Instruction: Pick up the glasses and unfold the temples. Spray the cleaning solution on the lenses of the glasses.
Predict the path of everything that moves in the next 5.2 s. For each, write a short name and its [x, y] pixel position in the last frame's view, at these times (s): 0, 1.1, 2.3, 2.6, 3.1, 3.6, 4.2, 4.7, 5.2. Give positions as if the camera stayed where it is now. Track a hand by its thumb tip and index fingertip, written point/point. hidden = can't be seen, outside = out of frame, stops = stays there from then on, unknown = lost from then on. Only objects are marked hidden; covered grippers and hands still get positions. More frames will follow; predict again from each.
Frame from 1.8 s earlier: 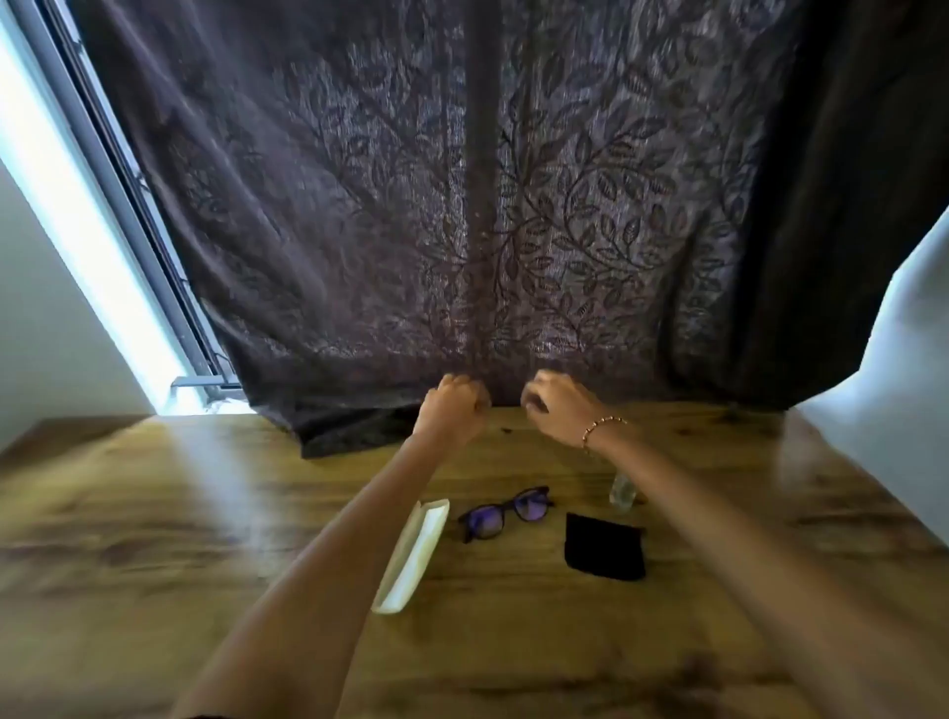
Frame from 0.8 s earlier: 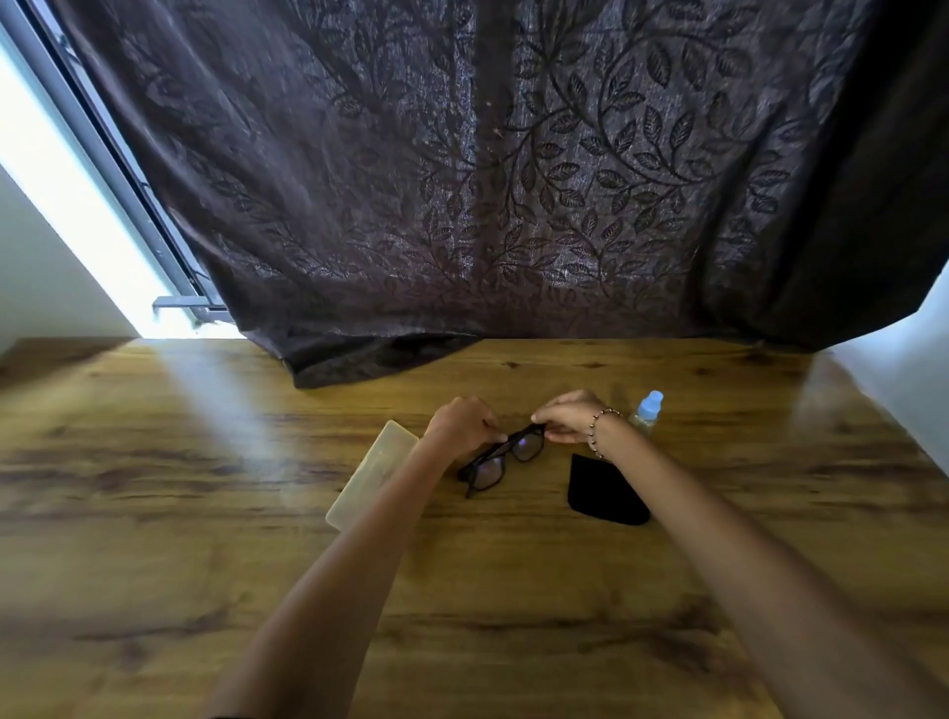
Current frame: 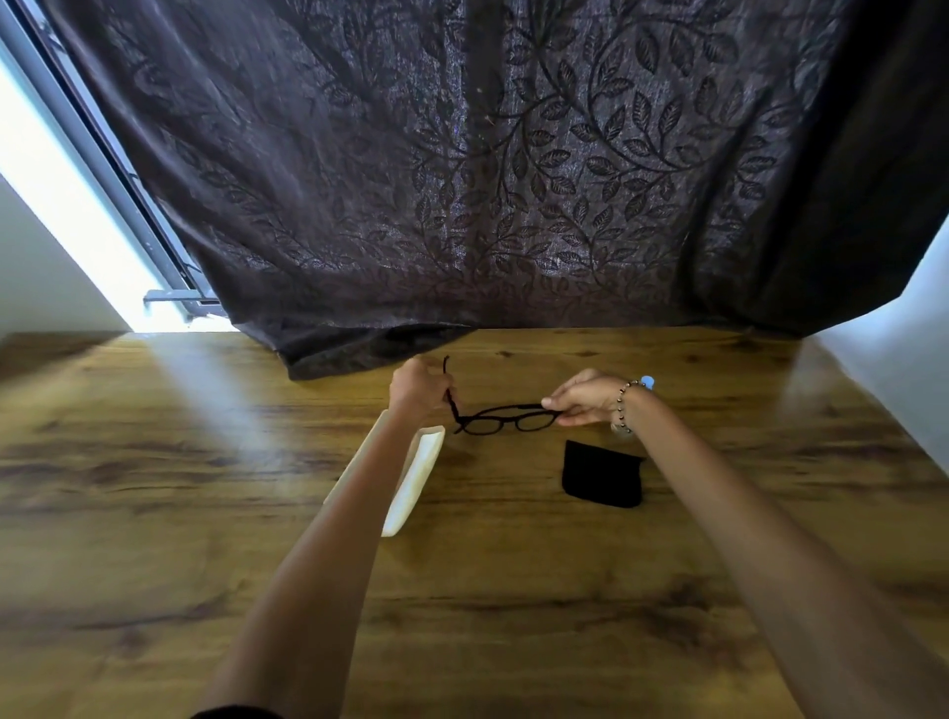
black-framed glasses: [507, 420] [503, 394] [533, 402] [537, 406] [525, 391] [525, 362] [520, 354] [514, 358] [512, 357]
small spray bottle with blue top: [645, 385] [645, 385] [645, 385] [633, 414] hidden [520, 435] [506, 409] [563, 386] [580, 383]
left hand: [446, 381]/[439, 366] [433, 404]/[450, 380] [432, 415]/[453, 385] [435, 418]/[452, 390] [427, 408]/[445, 381] [440, 373]/[454, 353] [434, 366]/[450, 345] [428, 371]/[438, 349] [423, 370]/[434, 348]
right hand: [540, 405]/[544, 402] [538, 377]/[534, 375] [622, 412]/[657, 370] [618, 407]/[647, 365] [604, 395]/[611, 342] [501, 402]/[504, 342] [502, 397]/[496, 338] [553, 380]/[556, 318] [563, 382]/[564, 322]

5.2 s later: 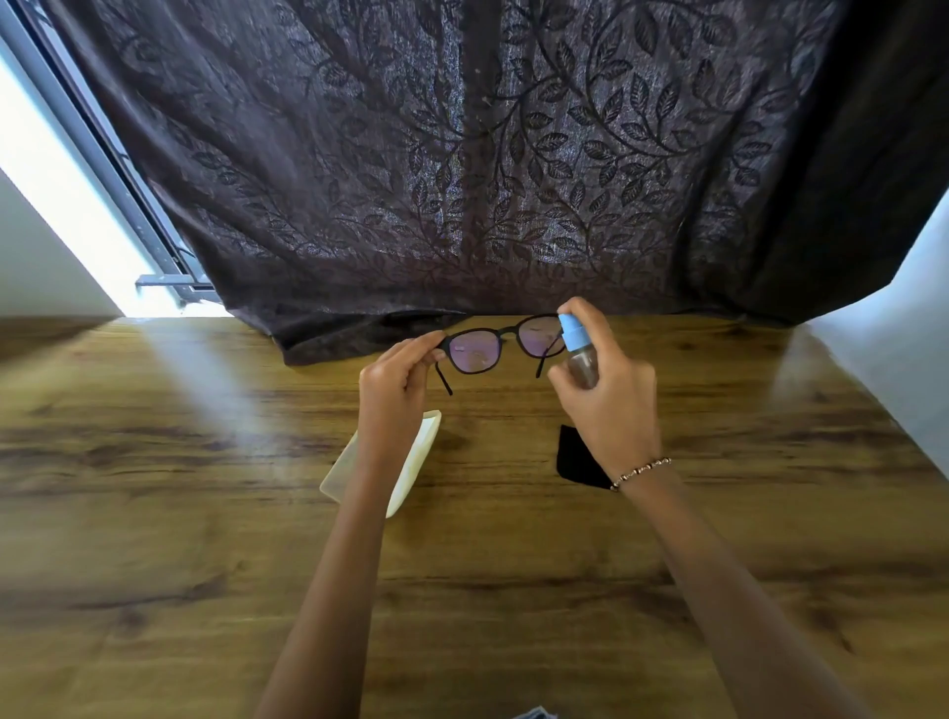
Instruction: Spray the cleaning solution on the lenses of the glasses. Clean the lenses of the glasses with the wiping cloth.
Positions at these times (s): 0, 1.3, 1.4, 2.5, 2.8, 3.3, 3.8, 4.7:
black-framed glasses: [509, 340] [513, 344] [512, 344] [532, 335] [530, 342] [533, 350] [527, 346] [512, 343]
small spray bottle with blue top: [578, 350] [624, 349] [618, 363] [632, 402] stops
black wiping cloth: [581, 460] [581, 460] [581, 460] [603, 470] [594, 483] [555, 404] [551, 376] [518, 372]
left hand: [420, 353]/[431, 330] [425, 360]/[436, 335] [424, 360]/[435, 334] [437, 347]/[452, 323] [438, 354]/[452, 329] [450, 361]/[462, 339] [449, 359]/[461, 337] [432, 357]/[447, 335]
right hand: [560, 364]/[561, 304] [609, 346]/[633, 304] [599, 356]/[634, 318] [595, 436]/[605, 434] [565, 426]/[569, 408] [525, 376]/[518, 360] [524, 384]/[523, 346] [493, 394]/[487, 357]

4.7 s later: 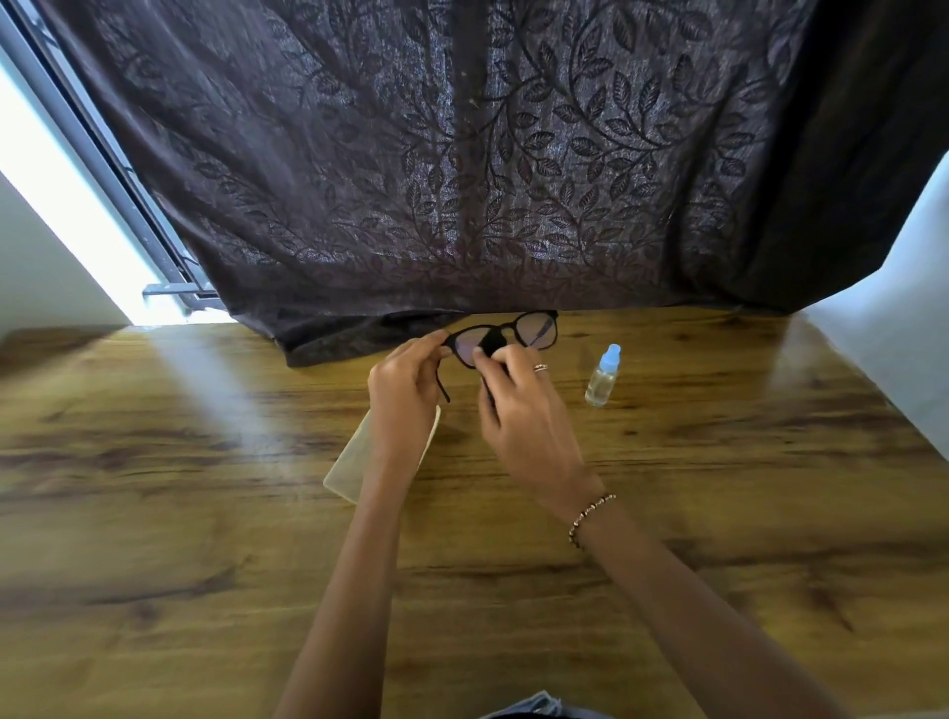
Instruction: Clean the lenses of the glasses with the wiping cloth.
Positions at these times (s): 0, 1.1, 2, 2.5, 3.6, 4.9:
black-framed glasses: [504, 335] [491, 336] [494, 339] [503, 334] [487, 337] [481, 336]
black wiping cloth: [494, 345] [485, 335] [533, 361] [545, 339] [534, 345] [532, 320]
left hand: [428, 351]/[441, 329] [410, 353]/[423, 331] [414, 356]/[422, 334] [436, 337]/[448, 341] [478, 322]/[480, 345] [466, 314]/[465, 343]
right hand: [487, 384]/[480, 349] [499, 374]/[475, 334] [537, 342]/[537, 315] [536, 345]/[533, 318] [533, 376]/[528, 335] [539, 354]/[527, 312]

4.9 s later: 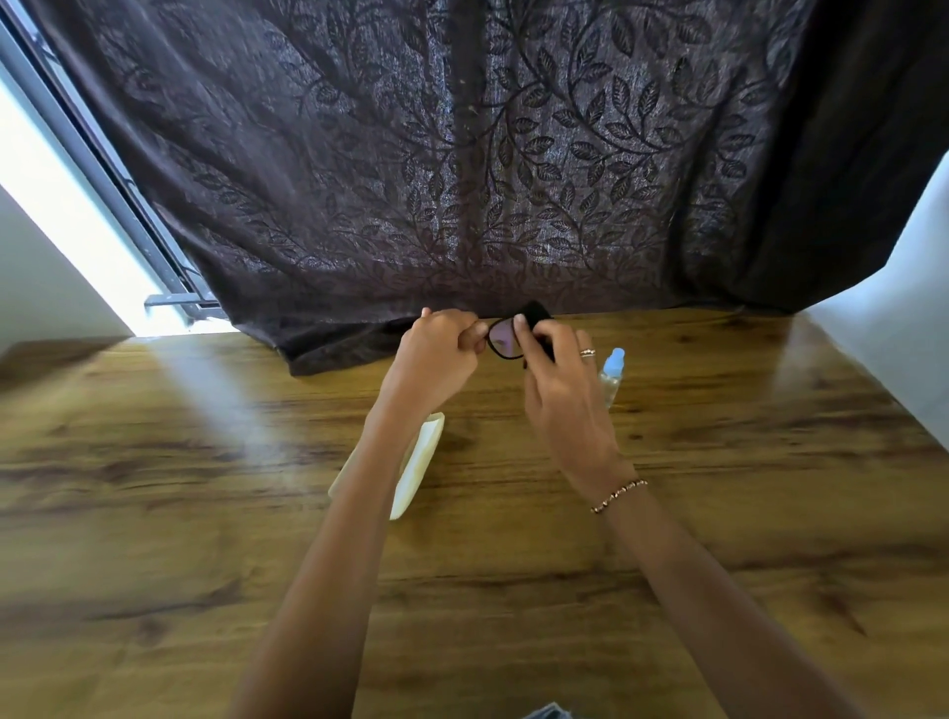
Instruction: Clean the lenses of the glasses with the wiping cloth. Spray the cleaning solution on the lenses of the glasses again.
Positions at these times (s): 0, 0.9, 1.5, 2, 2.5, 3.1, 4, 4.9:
black-framed glasses: [485, 344] [489, 347] [485, 349] [483, 360] [452, 360] [448, 349] [504, 336] [512, 335]
small spray bottle with blue top: [611, 378] [611, 378] [611, 378] [611, 378] [611, 378] [586, 379] [562, 380] [503, 361]
black wiping cloth: [537, 328] [521, 352] [573, 435] [584, 448] stops
left hand: [469, 322]/[469, 350] [474, 338]/[478, 362] [472, 332]/[477, 358] [473, 342]/[475, 368] [450, 336]/[455, 321] [419, 337]/[419, 326] [442, 339]/[449, 325] [446, 340]/[449, 324]
right hand: [543, 361]/[531, 319] [525, 379]/[512, 344] [583, 433]/[576, 411] [559, 348]/[558, 324] [503, 332]/[496, 329] [589, 301]/[592, 278] [561, 389]/[556, 343] [493, 369]/[488, 302]

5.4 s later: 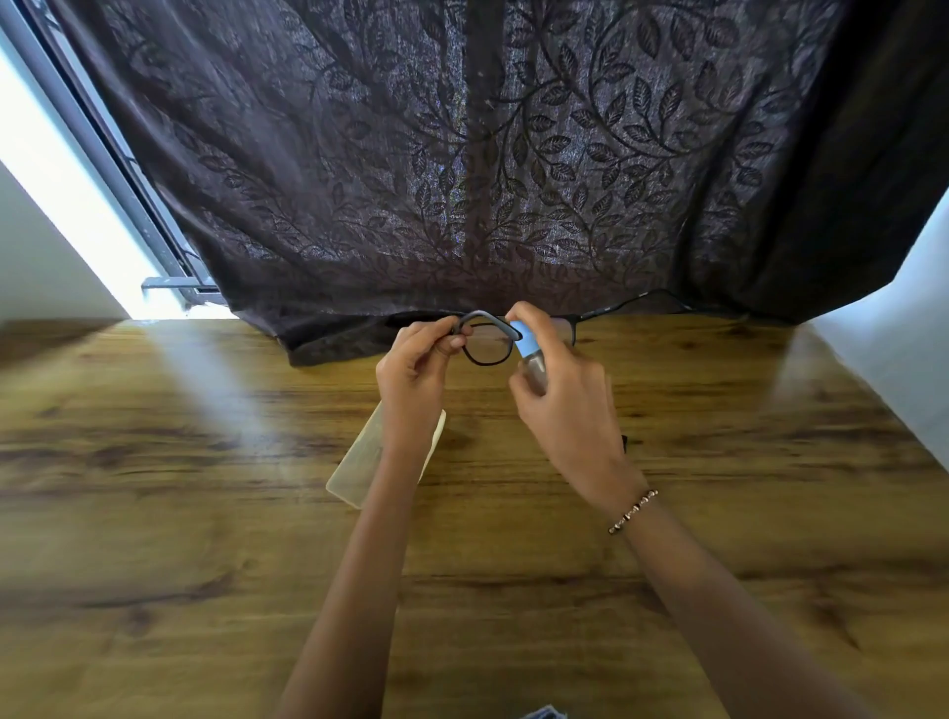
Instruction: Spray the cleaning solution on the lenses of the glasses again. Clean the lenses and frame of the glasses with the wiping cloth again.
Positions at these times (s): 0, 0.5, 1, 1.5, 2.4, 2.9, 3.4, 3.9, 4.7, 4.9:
black-framed glasses: [517, 336] [520, 339] [515, 340] [513, 344] [506, 338] [513, 347] [512, 348] [523, 357] [526, 349] [533, 344]
small spray bottle with blue top: [531, 356] [533, 355] [546, 353] [577, 359] [641, 383] [652, 392] stops
black wiping cloth: [624, 443] [624, 443] [624, 443] [624, 443] [624, 443] [624, 443] [590, 446] [557, 381] [509, 363] [508, 352]
left hand: [452, 339]/[455, 322] [453, 341]/[456, 325] [447, 342]/[450, 323] [446, 347]/[448, 327] [445, 342]/[448, 321] [453, 351]/[458, 335] [450, 351]/[453, 336] [460, 359]/[464, 337] [455, 348]/[463, 331] [458, 345]/[468, 334]
right hand: [519, 367]/[511, 308] [517, 372]/[513, 305] [526, 371]/[531, 307] [570, 375]/[562, 315] [625, 379]/[661, 342] [627, 399]/[654, 388] [600, 423]/[604, 429] [522, 371]/[521, 348] [502, 381]/[507, 346] [498, 381]/[490, 344]

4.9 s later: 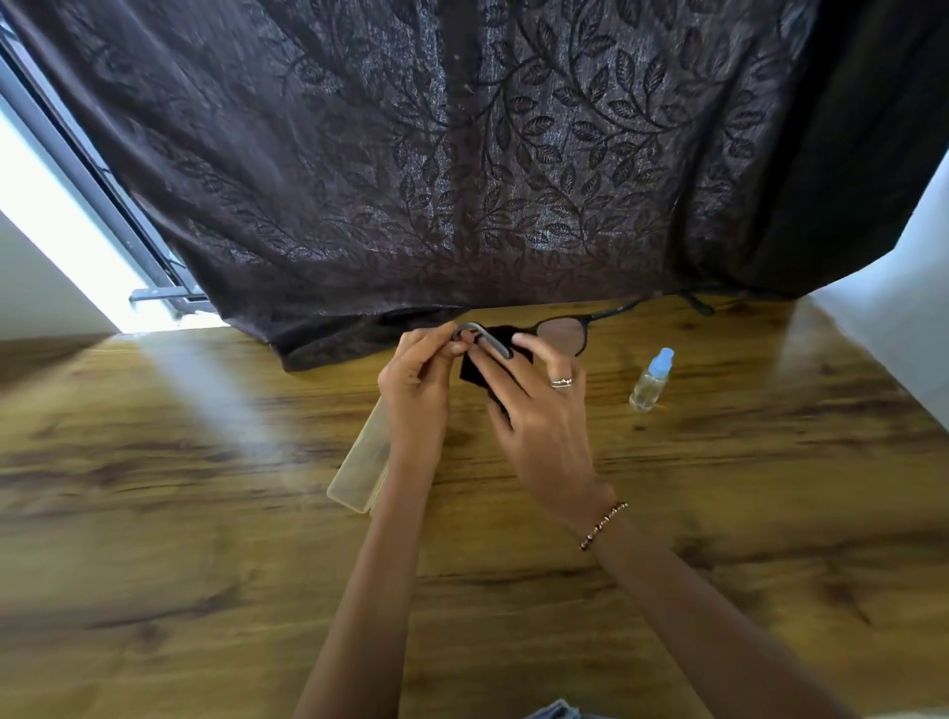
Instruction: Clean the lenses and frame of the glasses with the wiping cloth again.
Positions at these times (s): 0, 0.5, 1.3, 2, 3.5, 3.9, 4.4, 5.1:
black-framed glasses: [526, 338] [517, 336] [503, 345] [505, 355] [493, 358] [482, 359] [488, 368] [472, 365]
black wiping cloth: [494, 356] [502, 351] [582, 357] [549, 352] [537, 345] [538, 352] [530, 353] [517, 396]
left hand: [450, 343]/[460, 332] [442, 336]/[450, 319] [433, 349]/[438, 328] [492, 332]/[493, 364] [493, 351]/[487, 377] [485, 347]/[489, 367] [487, 357]/[482, 379] [463, 352]/[472, 370]
right hand: [492, 378]/[482, 341] [503, 370]/[497, 340] [567, 351]/[568, 321] [541, 365]/[540, 336] [540, 382]/[519, 335] [538, 384]/[526, 340] [528, 387]/[505, 343] [530, 385]/[514, 360]

